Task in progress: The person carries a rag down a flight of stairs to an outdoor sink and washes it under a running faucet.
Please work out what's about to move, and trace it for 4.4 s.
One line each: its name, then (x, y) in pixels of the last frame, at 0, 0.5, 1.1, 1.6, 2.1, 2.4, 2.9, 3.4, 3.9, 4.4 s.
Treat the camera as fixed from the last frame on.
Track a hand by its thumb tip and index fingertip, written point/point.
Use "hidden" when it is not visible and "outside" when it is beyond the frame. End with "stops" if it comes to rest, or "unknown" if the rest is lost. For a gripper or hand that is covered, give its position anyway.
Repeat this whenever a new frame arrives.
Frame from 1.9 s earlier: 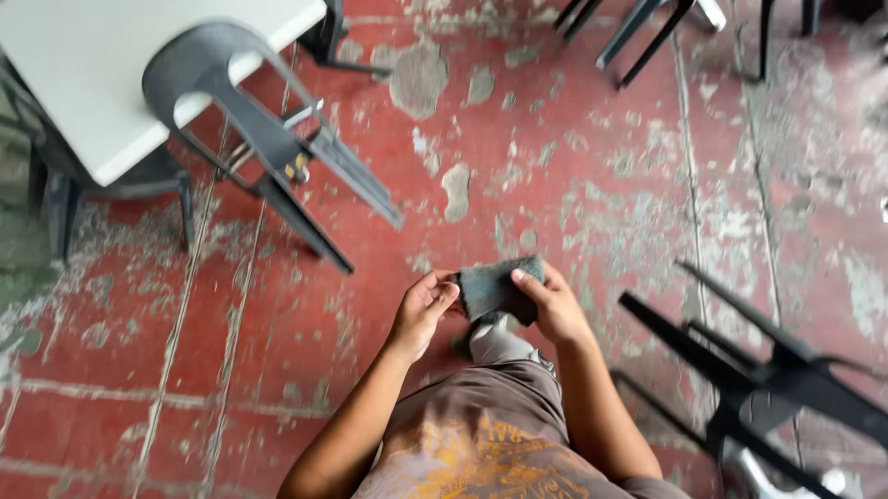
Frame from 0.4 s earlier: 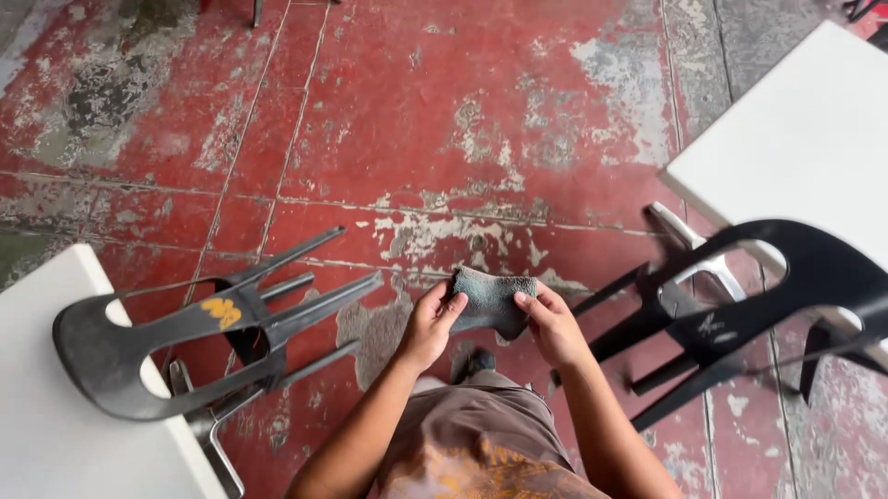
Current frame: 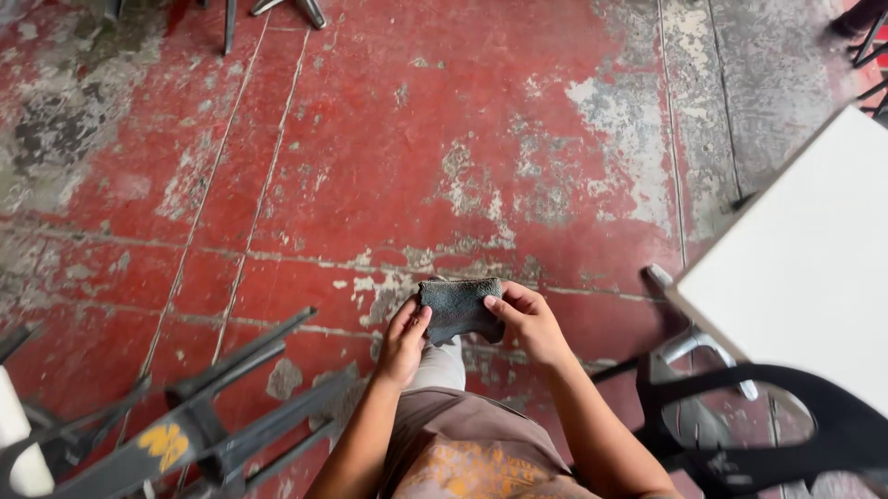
dark gray rag: (461, 309) (482, 55) outside outside outside outside outside outside outside outside
left hand: (427, 308)/(438, 292) (457, 43)/(481, 50) outside outside outside outside outside outside outside outside
right hand: (492, 298)/(489, 307) (514, 40)/(503, 42) outside outside outside outside outside outside outside outside

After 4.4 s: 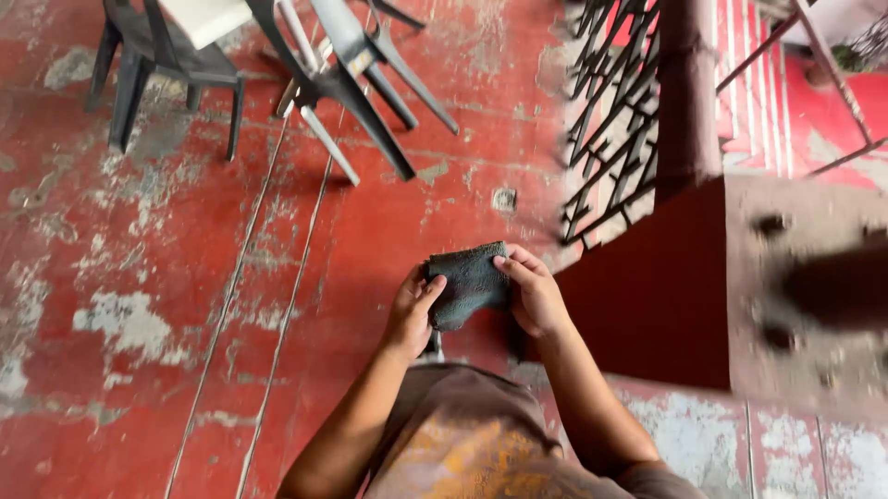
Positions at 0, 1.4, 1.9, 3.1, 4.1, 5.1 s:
dark gray rag: (468, 284) outside outside outside outside outside
left hand: (441, 277)/(445, 263) outside outside outside outside outside
right hand: (500, 260)/(495, 257) outside outside outside outside outside

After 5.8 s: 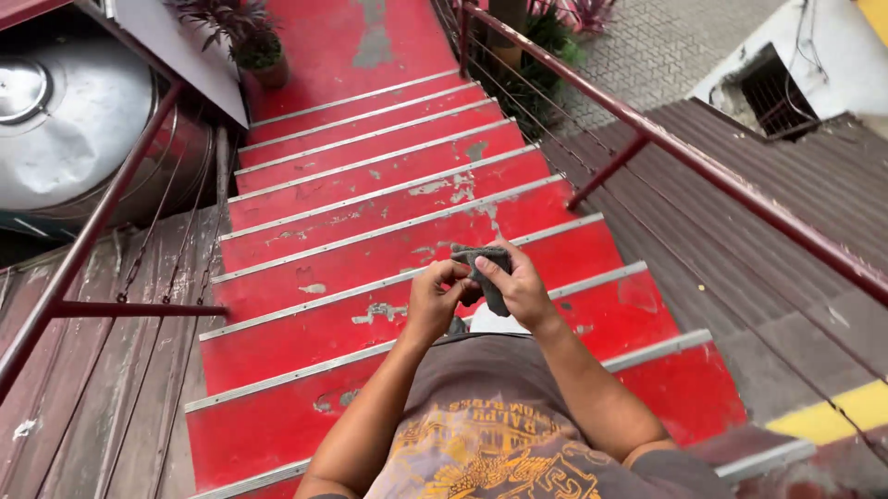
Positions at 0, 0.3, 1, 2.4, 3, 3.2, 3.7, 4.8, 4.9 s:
dark gray rag: (486, 276) (456, 215) (427, 118) (383, 49) (369, 19) (358, 21) outside outside outside
left hand: (472, 282)/(468, 280) (448, 229)/(425, 195) (425, 125)/(420, 125) (380, 54)/(380, 52) (364, 23)/(364, 22) (351, 27)/(357, 26) outside outside outside
right hand: (482, 259)/(480, 263) (456, 207)/(454, 209) (437, 105)/(433, 111) (391, 44)/(388, 39) (373, 5)/(372, 1) (363, 11)/(363, 9) outside outside outside

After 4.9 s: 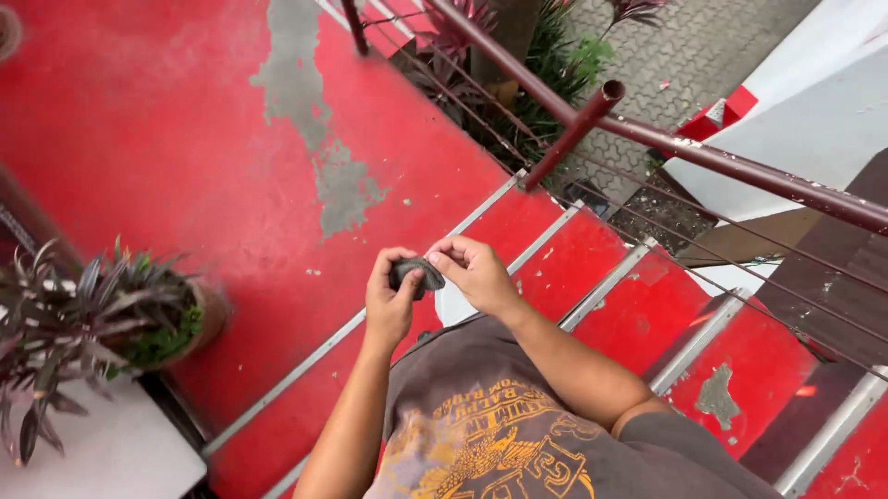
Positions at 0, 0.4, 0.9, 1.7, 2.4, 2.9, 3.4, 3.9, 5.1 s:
dark gray rag: (418, 273) (387, 198) (316, 119) (167, 30) outside outside outside outside outside
left hand: (420, 271)/(412, 259) (389, 195)/(379, 183) (323, 120)/(315, 111) (165, 21)/(159, 19) outside outside outside outside outside
right hand: (436, 257)/(429, 257) (397, 185)/(392, 185) (327, 106)/(324, 108) (174, 16)/(176, 19) outside outside outside outside outside

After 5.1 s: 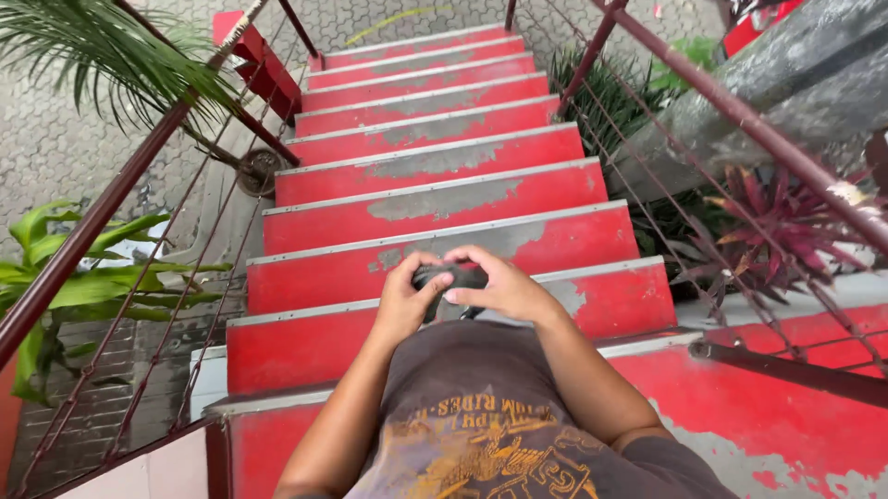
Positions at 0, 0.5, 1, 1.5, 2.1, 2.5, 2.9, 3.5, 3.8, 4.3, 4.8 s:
dark gray rag: (450, 281) (452, 204) (445, 179) (400, 116) (377, 65) (386, 42) (390, 15) outside outside outside outside
left hand: (449, 278)/(440, 270) (432, 201)/(436, 190) (418, 168)/(425, 166) (393, 114)/(396, 114) (359, 74)/(365, 74) (375, 41)/(382, 41) (374, 12)/(380, 9) outside outside outside outside
right hand: (453, 298)/(448, 262) (464, 195)/(458, 187) (458, 164)/(462, 156) (394, 118)/(397, 94) (371, 65)/(381, 56) (381, 41)/(388, 31) (381, 7)/(384, 1) outside outside outside outside

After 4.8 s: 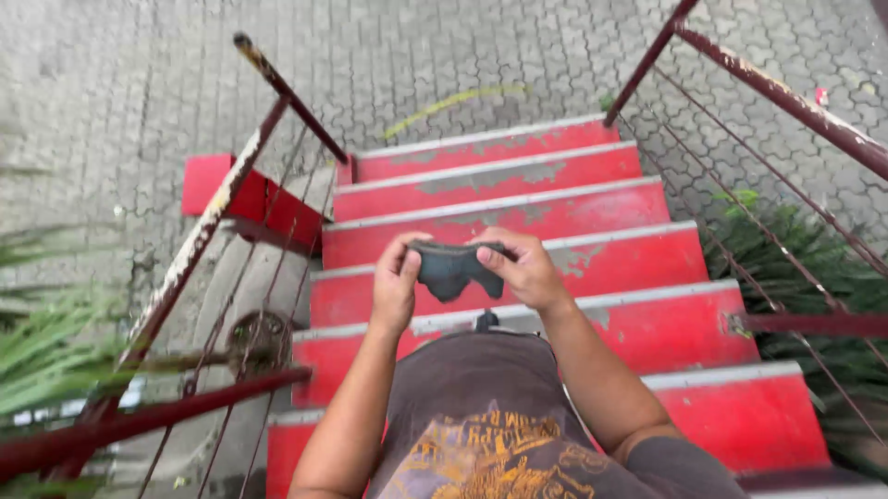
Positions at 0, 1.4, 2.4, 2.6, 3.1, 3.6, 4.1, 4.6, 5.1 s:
dark gray rag: (455, 268) (430, 100) (445, 43) (437, 34) (395, 22) (370, 14) (345, 8) (297, 17) (243, 29)
left hand: (415, 252)/(427, 241) (415, 105)/(417, 95) (439, 43)/(434, 29) (432, 31)/(432, 27) (381, 21)/(380, 20) (366, 15)/(362, 15) (332, 3)/(337, 6) (286, 16)/(288, 16) (238, 34)/(239, 36)
right hand: (481, 253)/(471, 252) (435, 92)/(434, 81) (446, 40)/(443, 42) (440, 30)/(438, 34) (402, 19)/(404, 19) (372, 2)/(374, 6) (346, 2)/(345, 5) (298, 8)/(298, 11) (234, 17)/(237, 24)

